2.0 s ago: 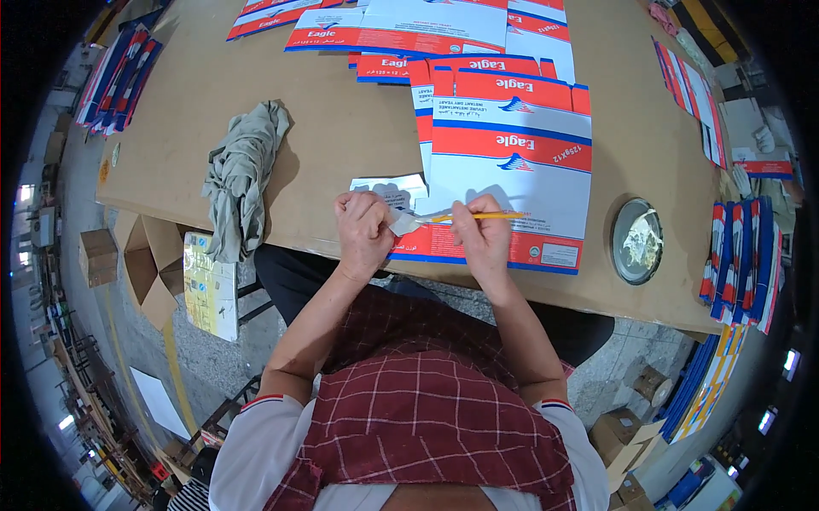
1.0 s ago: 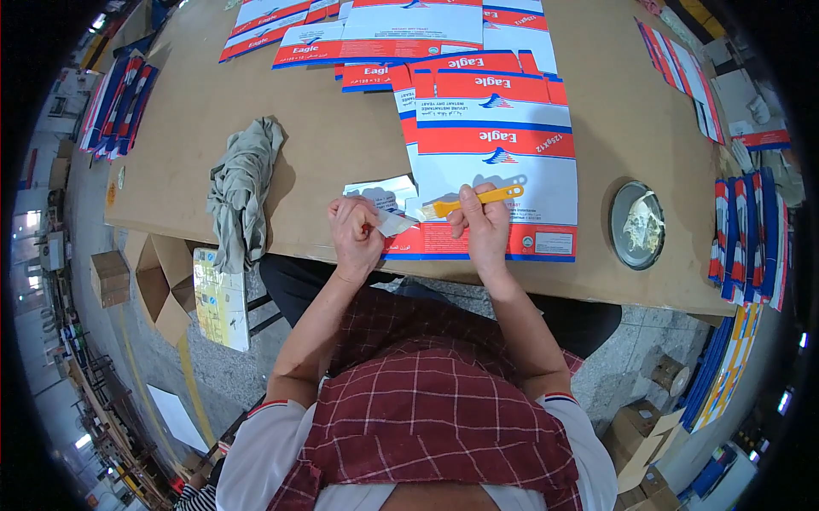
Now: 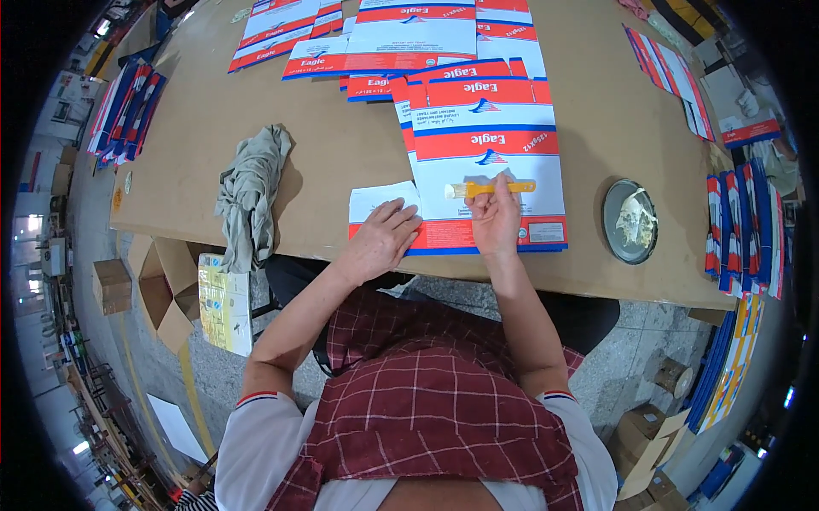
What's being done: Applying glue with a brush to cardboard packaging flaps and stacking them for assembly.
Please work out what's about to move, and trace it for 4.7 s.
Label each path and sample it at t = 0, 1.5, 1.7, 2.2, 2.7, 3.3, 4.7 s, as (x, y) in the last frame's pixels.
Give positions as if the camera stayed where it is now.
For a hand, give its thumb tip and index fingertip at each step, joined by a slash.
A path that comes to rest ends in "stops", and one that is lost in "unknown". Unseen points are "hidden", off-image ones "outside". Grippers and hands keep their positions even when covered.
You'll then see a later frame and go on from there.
yellow glue brush: (490, 189) (496, 189) (500, 194) (523, 250) (492, 208) (488, 210) (462, 221)
grey cloth rag: (252, 194) (245, 158) (238, 157) stops
flat Eagle carton: (407, 28) (407, 28) (405, 27) (457, 32) (482, 176) stops
left hand: (410, 237)/(417, 219) (263, 137)/(247, 98) (322, 84)/(331, 50) (319, 124)/(342, 83) (387, 214)/(389, 186) (388, 216)/(395, 190) (384, 225)/(385, 226)
right hand: (505, 175)/(498, 177) (512, 180)/(501, 182) (514, 183)/(502, 182) (549, 205)/(540, 207) (508, 194)/(501, 198) (505, 198)/(499, 204) (448, 217)/(453, 221)

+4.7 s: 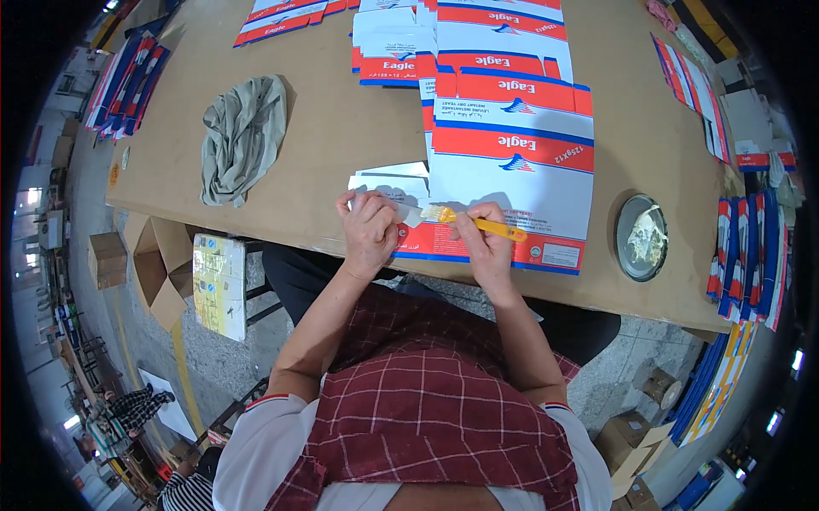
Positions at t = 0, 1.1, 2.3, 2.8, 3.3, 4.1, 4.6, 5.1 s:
yellow glue brush: (475, 222) (471, 203) (512, 192) (503, 191) (559, 301) (498, 195) (481, 218) (471, 229)
flat Eagle carton: (495, 38) (495, 38) (495, 38) (483, 36) (529, 95) (506, 179) stops
left hand: (390, 219)/(392, 221) (389, 217)/(392, 219) (388, 128)/(393, 111) (362, 62)/(369, 51) (316, 195)/(340, 160) (401, 199)/(409, 180) (389, 212)/(391, 215) (389, 212)/(391, 215)
right hand: (461, 217)/(466, 221) (462, 196)/(461, 206) (528, 188)/(517, 186) (517, 184)/(509, 183) (583, 272)/(577, 281) (517, 186)/(506, 189) (465, 214)/(475, 220) (452, 224)/(464, 228)

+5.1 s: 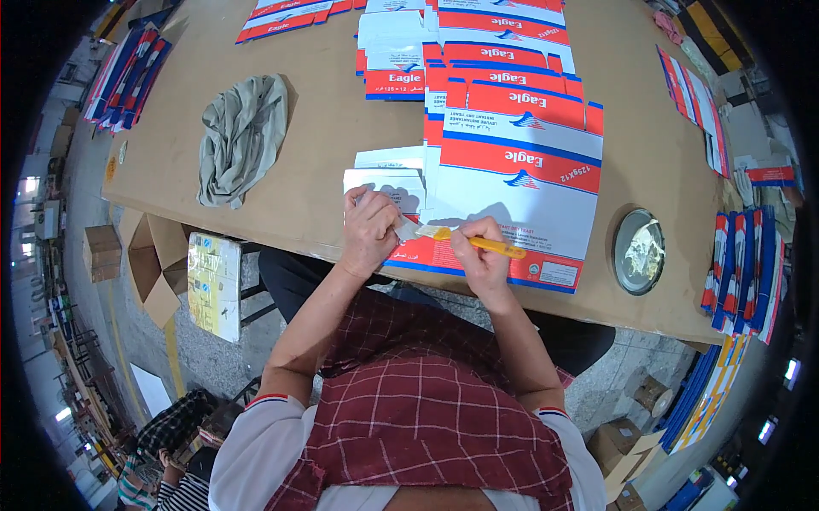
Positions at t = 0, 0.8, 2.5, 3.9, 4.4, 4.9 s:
yellow glue brush: (471, 240) (470, 237) (487, 219) (492, 233) (518, 220) (529, 269)
left hand: (389, 219)/(391, 223) (386, 222)/(390, 223) (379, 220)/(383, 222) (380, 220)/(384, 222) (389, 211)/(396, 205) (442, 268)/(430, 217)
right hand: (452, 235)/(464, 239) (448, 230)/(460, 234) (455, 213)/(466, 224) (459, 230)/(462, 231) (505, 209)/(507, 210) (524, 234)/(531, 232)

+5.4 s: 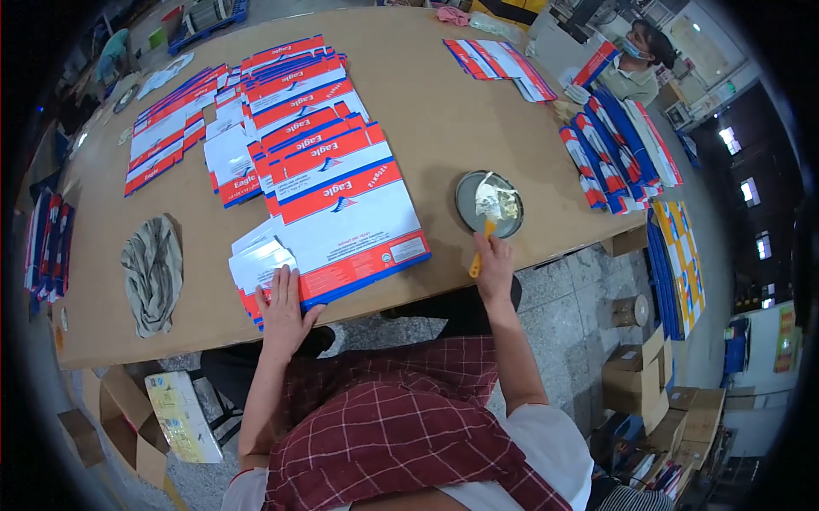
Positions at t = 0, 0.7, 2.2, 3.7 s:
yellow glue brush: (484, 243) (458, 264) stops
stack of flat Eagle cartons: (338, 213) (340, 225) (319, 164) (327, 221)
flat Eagle carton: (340, 216) (340, 226) (315, 166) (324, 223)
right hand: (481, 250)/(479, 231) (399, 191)/(411, 171) (402, 189)/(403, 161) (398, 268)/(395, 243)

